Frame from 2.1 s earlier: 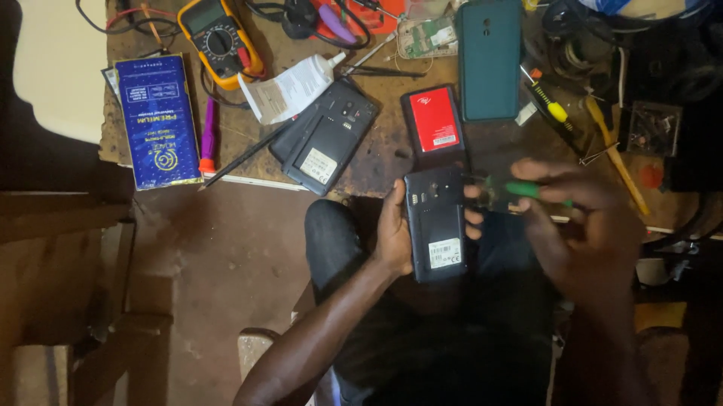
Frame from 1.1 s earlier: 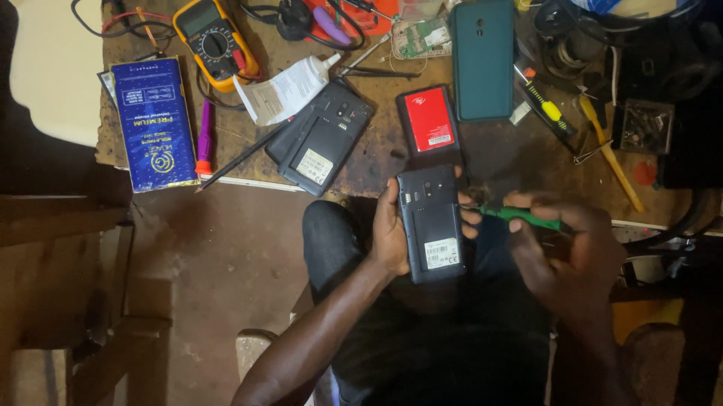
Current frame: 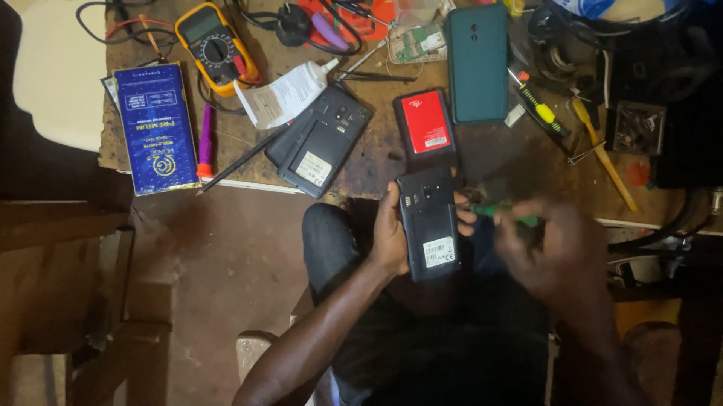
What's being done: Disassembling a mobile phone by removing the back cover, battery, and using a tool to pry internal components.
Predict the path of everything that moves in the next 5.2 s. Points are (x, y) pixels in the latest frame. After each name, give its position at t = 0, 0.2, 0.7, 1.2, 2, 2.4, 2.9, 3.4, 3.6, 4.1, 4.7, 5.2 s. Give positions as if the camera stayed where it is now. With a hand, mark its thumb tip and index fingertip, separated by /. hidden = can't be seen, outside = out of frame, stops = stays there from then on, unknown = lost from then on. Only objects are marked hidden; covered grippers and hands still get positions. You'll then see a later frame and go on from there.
green-handled screwdriver: (497, 212) (503, 209) (499, 209) (507, 208) (516, 220) (473, 229) (456, 230) stops
right hand: (505, 228)/(518, 209) (501, 213)/(504, 210) (498, 235)/(513, 208) (509, 220)/(540, 208) (516, 226)/(551, 212) (472, 239)/(490, 228) (460, 246)/(469, 235) (463, 250)/(462, 238) (469, 245)/(476, 237) (462, 248)/(472, 227) (458, 255)/(462, 237) (464, 252)/(470, 232)

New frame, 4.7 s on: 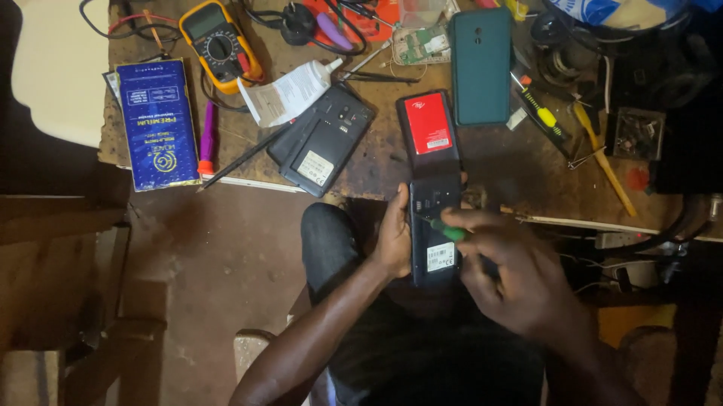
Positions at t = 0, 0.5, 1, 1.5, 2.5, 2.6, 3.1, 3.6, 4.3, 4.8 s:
green-handled screwdriver: (454, 232) (459, 231) (468, 229) (484, 225) (508, 199) (515, 203) (533, 220) (475, 250) (450, 251) (457, 250)
left hand: (402, 185)/(460, 179) (401, 184)/(458, 178) (396, 184)/(457, 182) (395, 186)/(461, 191) (388, 184)/(459, 175) (389, 183)/(459, 178) (394, 196)/(464, 184) (392, 186)/(472, 186) (395, 188)/(465, 200) (395, 188)/(464, 198)
right hand: (459, 256)/(463, 238) (465, 253)/(472, 233) (469, 246)/(481, 228) (483, 238)/(495, 226) (511, 210)/(526, 194) (518, 212)/(547, 198) (526, 233)/(574, 222) (473, 262)/(486, 246) (456, 272)/(459, 254) (462, 260)/(467, 259)

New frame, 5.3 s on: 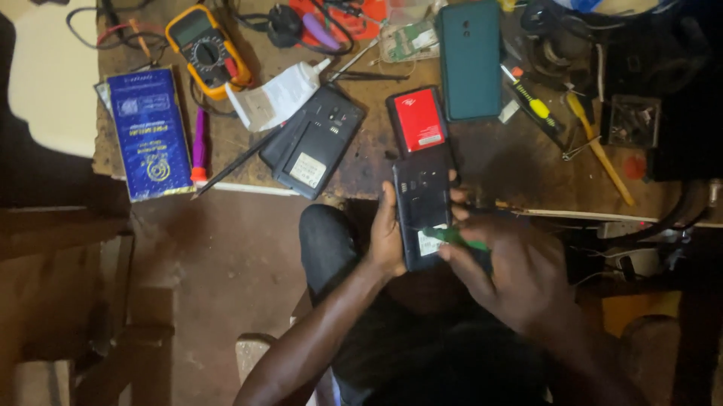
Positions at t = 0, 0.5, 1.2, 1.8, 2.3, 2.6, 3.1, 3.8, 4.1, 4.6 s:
green-handled screwdriver: (450, 237) (441, 237) (499, 210) (490, 195) (505, 237) (503, 238) (499, 238) (495, 230) (479, 226) (489, 223)
left hand: (385, 183)/(453, 175) (380, 181)/(451, 175) (376, 181)/(447, 172) (371, 175)/(446, 164) (374, 182)/(452, 178) stops
right hand: (448, 256)/(460, 238) (446, 256)/(446, 250) (502, 216)/(509, 207) (483, 207)/(493, 199) (510, 242)/(531, 231) (507, 244)/(525, 231) (505, 256)/(509, 235) (488, 228)/(486, 246) (491, 244)/(490, 245) (488, 235)/(495, 225)

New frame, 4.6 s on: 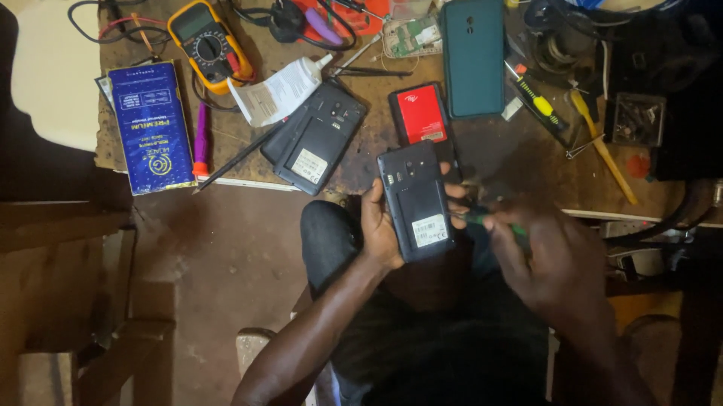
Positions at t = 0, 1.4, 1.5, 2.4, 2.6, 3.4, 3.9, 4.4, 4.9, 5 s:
black phone with white label and no back cover: (416, 202) (418, 202) (420, 198) (416, 194) (415, 195) (406, 191) stops
green-handled screwdriver: (490, 221) (478, 184) (469, 187) (452, 267) (451, 267) (436, 269) (437, 260) (428, 261) (430, 263) (432, 258)
left hand: (377, 181)/(448, 169) (381, 176)/(448, 163) (382, 178)/(449, 167) (373, 178)/(454, 192) (372, 177)/(448, 178) (365, 175)/(432, 156) stops
right hand: (489, 233)/(496, 223) (482, 196)/(489, 191) (475, 202)/(479, 196) (457, 283)/(464, 266) (454, 285)/(458, 270) (442, 290)/(461, 306) (425, 277)/(440, 265) (435, 281)/(444, 276) (441, 289)/(442, 284) (431, 279)/(444, 264)

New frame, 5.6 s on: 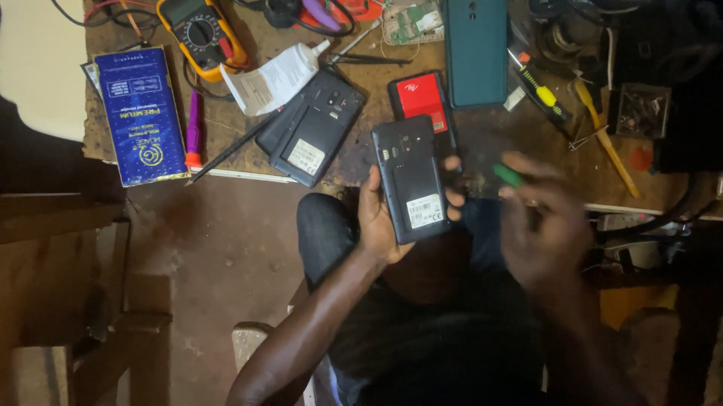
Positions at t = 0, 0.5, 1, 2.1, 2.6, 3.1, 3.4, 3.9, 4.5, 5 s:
green-handled screwdriver: (508, 176) (489, 214) (457, 242) (439, 250) (439, 246) (441, 246) (472, 237) (458, 244) (486, 179) (511, 218)
left hand: (373, 167)/(434, 150) (380, 165)/(439, 151) (385, 170)/(448, 163) (390, 172)/(450, 164) (385, 170)/(447, 164) (386, 171)/(448, 162) (384, 170)/(452, 165) (384, 171)/(448, 162) (382, 169)/(449, 171) (380, 168)/(451, 161)
right hand: (507, 195)/(507, 191) (486, 229)/(494, 234) (459, 257)/(469, 244) (439, 275)/(462, 282) (452, 266)/(450, 256) (452, 261)/(451, 248) (480, 261)/(474, 241) (461, 262)/(469, 245) (477, 184)/(492, 185) (512, 227)/(526, 218)

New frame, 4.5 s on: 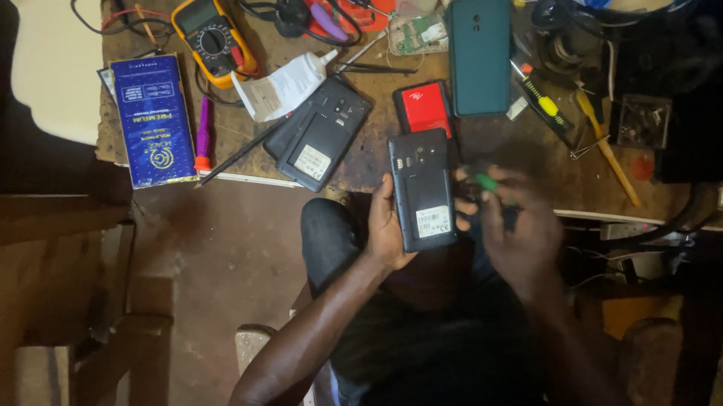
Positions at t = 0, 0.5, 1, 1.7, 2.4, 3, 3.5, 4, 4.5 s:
black phone with white label and no back cover: (423, 191) (420, 188) (421, 188) (416, 184) (408, 180) (410, 181) (410, 182) (408, 182) (414, 185)
green-handled screwdriver: (488, 183) (513, 221) (509, 249) (488, 238) (491, 230) (487, 237) (502, 242) (497, 240) (521, 186)
left hand: (386, 172)/(452, 174) (384, 171)/(454, 165) (385, 173)/(455, 167) (379, 170)/(446, 161) (372, 169)/(439, 157) (372, 167)/(439, 155) (371, 169)/(439, 156) (371, 168)/(439, 156) (379, 170)/(444, 160)
right hand: (479, 188)/(494, 188) (514, 230)/(528, 221) (512, 253)/(533, 242) (491, 252)/(495, 244) (488, 244)/(487, 232) (493, 252)/(490, 232) (503, 260)/(516, 251) (498, 257)/(508, 245) (514, 191)/(527, 196)

